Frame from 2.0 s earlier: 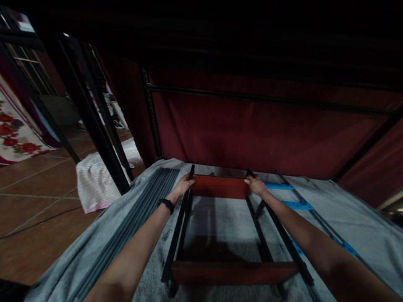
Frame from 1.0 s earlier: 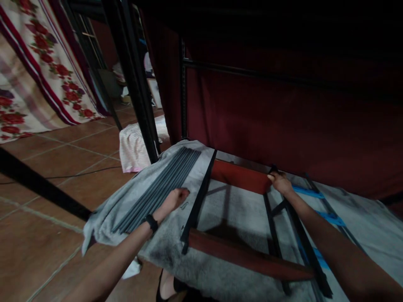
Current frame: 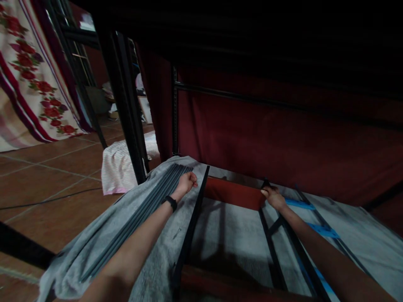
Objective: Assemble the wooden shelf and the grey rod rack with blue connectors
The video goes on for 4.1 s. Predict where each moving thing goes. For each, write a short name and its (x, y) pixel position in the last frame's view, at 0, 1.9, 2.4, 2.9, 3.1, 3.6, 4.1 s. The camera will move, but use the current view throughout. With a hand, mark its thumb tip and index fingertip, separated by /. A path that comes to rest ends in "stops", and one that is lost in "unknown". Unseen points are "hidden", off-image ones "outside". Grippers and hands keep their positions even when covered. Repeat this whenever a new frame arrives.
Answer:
left hand: (196, 179)/(196, 180) (205, 174)/(202, 175) unknown

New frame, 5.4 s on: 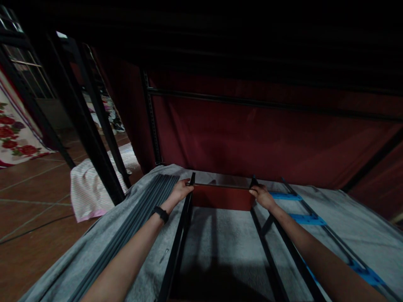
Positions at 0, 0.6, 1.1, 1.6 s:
left hand: (194, 189)/(196, 183) (193, 184)/(194, 181) (193, 183)/(193, 177) (189, 184)/(189, 177)

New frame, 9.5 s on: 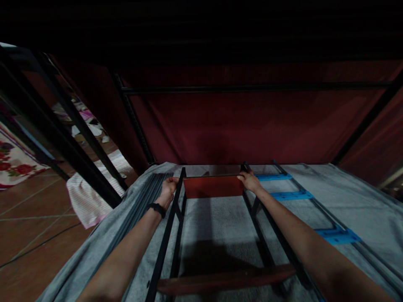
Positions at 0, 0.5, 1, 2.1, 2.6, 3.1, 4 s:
left hand: (179, 183)/(178, 180) (180, 180)/(179, 180) (180, 181)/(180, 181) (150, 267)/(157, 257) unknown
right hand: (239, 176)/(239, 175) (239, 176)/(239, 175) (239, 176)/(239, 175) (247, 170)/(247, 169) (282, 205)/(279, 200) (338, 248)/(323, 239) (301, 221)/(295, 220)

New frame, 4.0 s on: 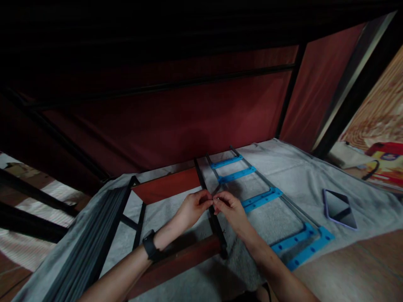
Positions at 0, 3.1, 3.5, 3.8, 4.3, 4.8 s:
right hand: (215, 200)/(215, 200) (200, 165)/(198, 167) stops

